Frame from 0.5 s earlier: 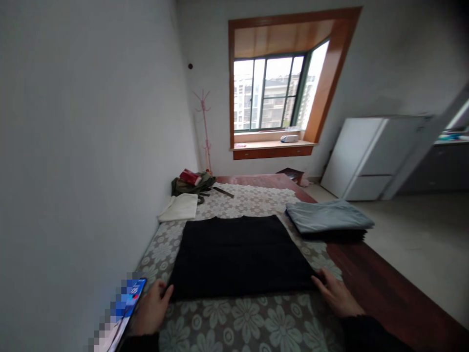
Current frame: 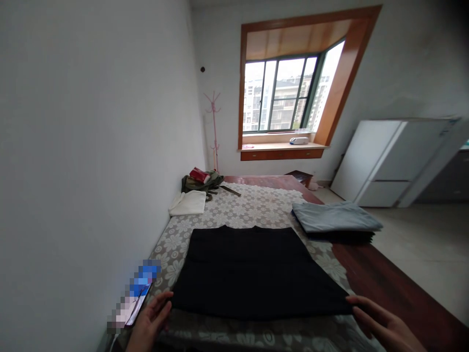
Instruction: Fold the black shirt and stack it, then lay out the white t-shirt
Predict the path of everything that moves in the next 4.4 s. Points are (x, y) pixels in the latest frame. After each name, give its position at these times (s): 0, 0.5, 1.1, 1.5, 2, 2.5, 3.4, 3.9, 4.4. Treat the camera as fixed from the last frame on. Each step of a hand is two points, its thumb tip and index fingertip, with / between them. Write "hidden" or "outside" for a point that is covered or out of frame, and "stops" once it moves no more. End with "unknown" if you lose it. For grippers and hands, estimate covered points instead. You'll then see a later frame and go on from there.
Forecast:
black t-shirt: (253, 274) (244, 247) (240, 245) (243, 243) (242, 246) (239, 246) (245, 242) (260, 244) (259, 246)
left hand: (171, 303)/(170, 295) (177, 248)/(176, 247) (195, 227)/(193, 224) (240, 243)/(242, 231) (213, 243)/(211, 233) (196, 240)/(189, 237) (217, 211)/(209, 199) (244, 229)/(244, 224) (241, 241)/(239, 230)
right hand: (350, 309)/(344, 300) (325, 246)/(323, 245) (294, 230)/(290, 226) (245, 242)/(242, 229) (271, 241)/(272, 230) (277, 240)/(274, 230) (286, 231)/(269, 230) (277, 241)/(277, 229) (281, 247)/(284, 236)

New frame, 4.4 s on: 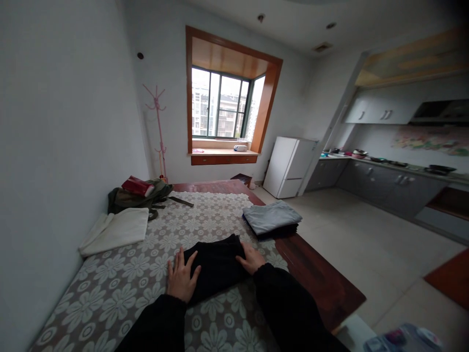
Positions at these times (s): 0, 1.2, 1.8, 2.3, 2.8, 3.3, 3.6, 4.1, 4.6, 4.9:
black t-shirt: (216, 266) (256, 198) (265, 212) (265, 216) (274, 214) stops
white printed t-shirt: (119, 230) (119, 230) (119, 230) (119, 230) (119, 230) (119, 230) (119, 230) (119, 230) (138, 244) (153, 255)
left hand: (196, 267)/(193, 252) (189, 257)/(183, 248) (191, 257)/(184, 250) (194, 257)/(186, 250) (192, 259)/(186, 251) (193, 261)/(188, 252) (194, 263)/(193, 255) (186, 258)/(191, 262) unknown
right hand: (237, 259)/(239, 245) (263, 183)/(264, 180) (278, 200)/(280, 199) (281, 208)/(282, 203) (242, 209)/(244, 208) (244, 211)/(245, 212) (244, 209)/(243, 209) (151, 231)/(156, 234) unknown

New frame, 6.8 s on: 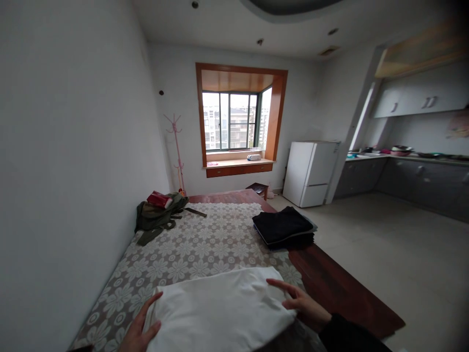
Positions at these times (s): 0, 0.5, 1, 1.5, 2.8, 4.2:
white printed t-shirt: (220, 311) (201, 229) (204, 253) (202, 252) (217, 319) (216, 299)
left hand: (163, 315)/(158, 294) (157, 236)/(150, 222) (163, 245)/(165, 241) (164, 238)/(164, 240) (154, 339)/(157, 344) (167, 267)/(162, 271)
right hand: (285, 304)/(268, 280) (252, 230)/(242, 216) (241, 231)/(236, 226) (242, 222)/(240, 225) (284, 332)/(273, 328) (255, 258)/(259, 260)

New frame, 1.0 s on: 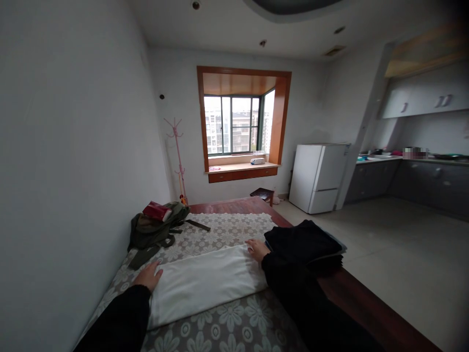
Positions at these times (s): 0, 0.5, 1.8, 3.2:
white printed t-shirt: (207, 282) (206, 283) outside outside
left hand: (157, 272)/(160, 265) (158, 266)/(158, 266) outside (158, 315)/(153, 318)
right hand: (251, 252)/(245, 245) (252, 241)/(250, 244) outside (275, 298)/(280, 299)

